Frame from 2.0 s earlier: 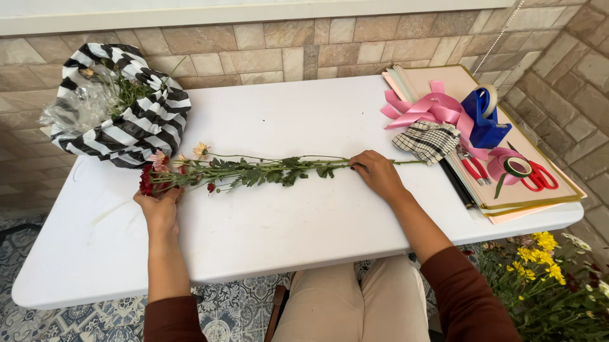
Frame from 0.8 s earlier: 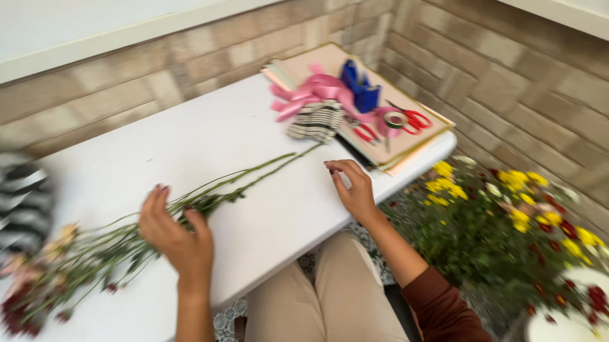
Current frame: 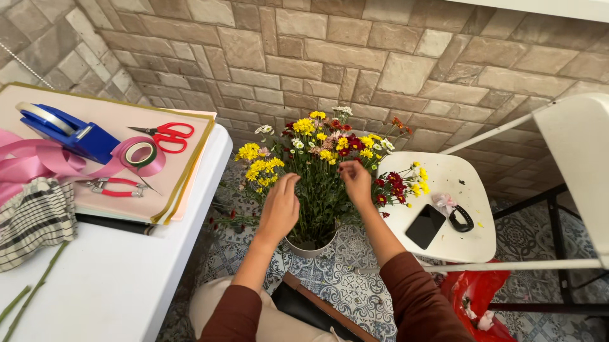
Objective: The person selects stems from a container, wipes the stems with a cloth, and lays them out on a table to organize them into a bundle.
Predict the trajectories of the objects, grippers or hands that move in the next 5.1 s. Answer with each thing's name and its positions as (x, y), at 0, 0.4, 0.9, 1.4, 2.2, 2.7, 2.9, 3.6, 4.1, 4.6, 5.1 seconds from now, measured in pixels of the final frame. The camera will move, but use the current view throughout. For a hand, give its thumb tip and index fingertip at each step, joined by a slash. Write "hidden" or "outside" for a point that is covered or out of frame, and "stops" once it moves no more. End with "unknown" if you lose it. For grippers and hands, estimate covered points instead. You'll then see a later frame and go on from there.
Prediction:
yellow flower stem: (271, 185) (271, 185) (278, 189) (310, 195) (311, 192) (313, 197) (316, 196) (313, 199) (269, 181) (158, 231) (86, 287)
left hand: (293, 196)/(301, 178) (296, 251)/(305, 244) (302, 241)/(308, 235) (289, 223)/(274, 205) (308, 202)/(299, 178) (311, 211)/(304, 187) (311, 210)/(303, 186) (313, 209)/(305, 183) (287, 198)/(267, 179) (211, 234)/(192, 212) (167, 266)/(143, 254)
right hand: (344, 172)/(340, 166) (280, 194)/(287, 178) (271, 188)/(277, 168) (307, 186)/(310, 189) (358, 181)/(360, 166) (333, 208)/(324, 209) (329, 213)/(322, 211) (323, 231)/(322, 210) (302, 221)/(298, 213) (255, 232)/(248, 223) (149, 213)/(140, 212)

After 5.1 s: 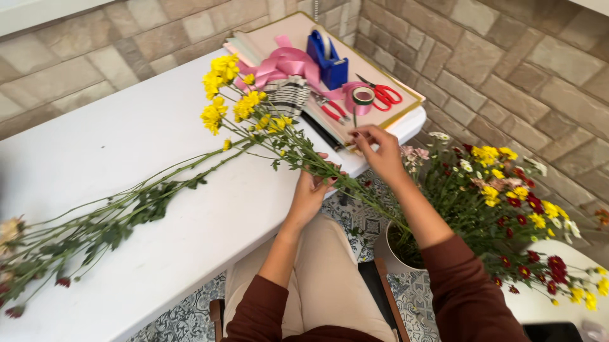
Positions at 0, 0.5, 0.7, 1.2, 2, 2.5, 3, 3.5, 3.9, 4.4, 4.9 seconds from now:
yellow flower stem: (300, 152) (252, 147) (233, 144) (246, 136) (352, 110) (398, 131) (394, 131) (401, 131) (405, 132) (372, 136) (358, 155)
black and white checkered cloth: (285, 97) (285, 97) (274, 95) (331, 66) (390, 199) (456, 213) (431, 236) (482, 243) (431, 248) (440, 243) (452, 218)
left hand: (335, 177)/(328, 159) (300, 171)/(291, 154) (283, 166)/(274, 150) (285, 152)/(273, 135) (372, 139)/(366, 117) (416, 164)/(420, 145) (407, 164)/(415, 140) (415, 160)/(419, 140) (420, 166)/(429, 145) (399, 163)/(403, 133) (390, 180)/(390, 156)
right hand: (354, 134)/(349, 130) (272, 121)/(265, 93) (277, 114)/(270, 91) (346, 59)/(340, 60) (393, 178)/(394, 195) (477, 205)/(464, 211) (438, 217)/(433, 242) (506, 236)/(494, 243) (447, 237)/(429, 238) (453, 242)/(428, 232) (465, 225)/(445, 217)

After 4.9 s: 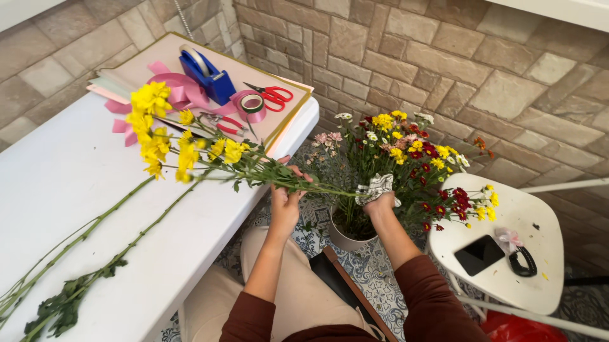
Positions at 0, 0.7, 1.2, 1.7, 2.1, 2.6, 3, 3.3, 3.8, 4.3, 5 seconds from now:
yellow flower stem: (257, 171) (194, 182) (184, 201) (109, 212) (7, 257) (5, 302) (9, 305) (131, 195) stops
black and white checkered cloth: (377, 189) (348, 105) (198, 127) (171, 144) stops
left hand: (299, 182)/(290, 161) (236, 187)/(218, 169) (206, 216)/(191, 203) (117, 229)/(62, 213) outside outside outside outside (83, 229)/(84, 205) (347, 188)/(357, 187) (380, 199)/(389, 200)
right hand: (388, 191)/(372, 189) (341, 102)/(347, 116) (191, 158)/(181, 129) (172, 199)/(164, 209) (72, 232)/(49, 232) (68, 258)/(38, 264) (72, 252)/(48, 260) (72, 261)/(49, 267) (181, 186)/(167, 184) (365, 185)/(357, 179) (439, 181)/(466, 185)

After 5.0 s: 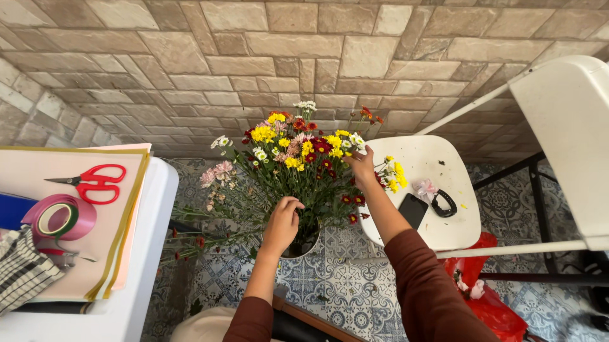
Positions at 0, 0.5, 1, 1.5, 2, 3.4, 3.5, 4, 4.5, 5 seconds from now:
white flower stem: (347, 163) (332, 177) (332, 181) (300, 192) (297, 193) (275, 214) (270, 208) (109, 269) outside (71, 249)
black and white checkered cloth: (23, 269) (23, 269) (23, 269) (23, 269) (23, 269) (23, 269) (23, 269) (23, 269) (14, 261) (203, 148)
left hand: (294, 213)/(303, 209) (293, 218)/(301, 212) (304, 231)/(313, 215) (301, 207)/(306, 199) (287, 211)/(292, 194) (276, 217)/(276, 201) (268, 220)/(266, 203) (156, 275)/(154, 255) (93, 340)/(98, 321) (120, 262)/(132, 252)
right hand: (343, 159)/(368, 148) (328, 176)/(340, 164) (335, 166)/(341, 157) (315, 168)/(314, 140) (299, 236)/(304, 210) (289, 235)/(286, 215) (292, 225)/(284, 204) (101, 225)/(82, 218) (17, 283)/outside (208, 147)/(204, 135)

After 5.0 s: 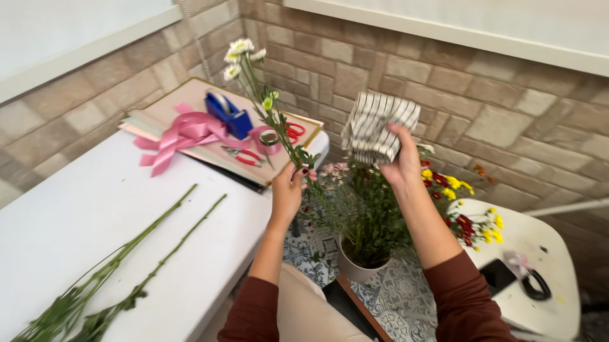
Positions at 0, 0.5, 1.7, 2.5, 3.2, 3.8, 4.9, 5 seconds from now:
white flower stem: (290, 147) (392, 148) (374, 153) (366, 153) (306, 154) (234, 183) outside outside
black and white checkered cloth: (379, 127) (378, 216) (386, 239) (390, 264) (410, 222) (246, 141) (227, 165) (227, 165)
left hand: (303, 169)/(310, 168) (389, 171)/(398, 166) (376, 170)/(384, 168) (370, 172)/(376, 167) (318, 174)/(324, 169) (259, 200)/(262, 191) outside outside
right hand: (388, 125)/(382, 120) (388, 203)/(380, 198) (399, 221)/(391, 241) (407, 246)/(395, 254) (420, 210)/(429, 215) (230, 162)/(221, 134) (111, 261)/(95, 266) (117, 267)/(100, 273)

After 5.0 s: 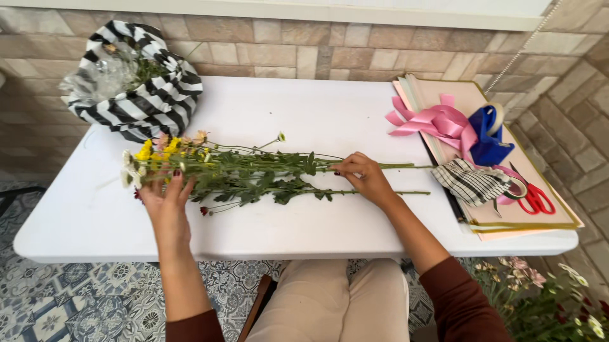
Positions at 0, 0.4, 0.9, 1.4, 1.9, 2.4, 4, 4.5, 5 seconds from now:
white flower stem: (271, 168) (279, 178) (284, 178) (287, 177) (285, 181) (289, 178) (289, 178) (289, 178) hidden
left hand: (179, 172)/(151, 170) (184, 187)/(145, 185) (261, 186)/(263, 161) (259, 186)/(264, 159) (204, 173)/(166, 164) (207, 172)/(202, 162) unknown
right hand: (339, 174)/(332, 168) (337, 182)/(332, 177) (337, 182)/(331, 178) (337, 183)/(332, 178) (336, 183)/(332, 178) (334, 181)/(332, 177) (566, 289)/(565, 274) outside outside

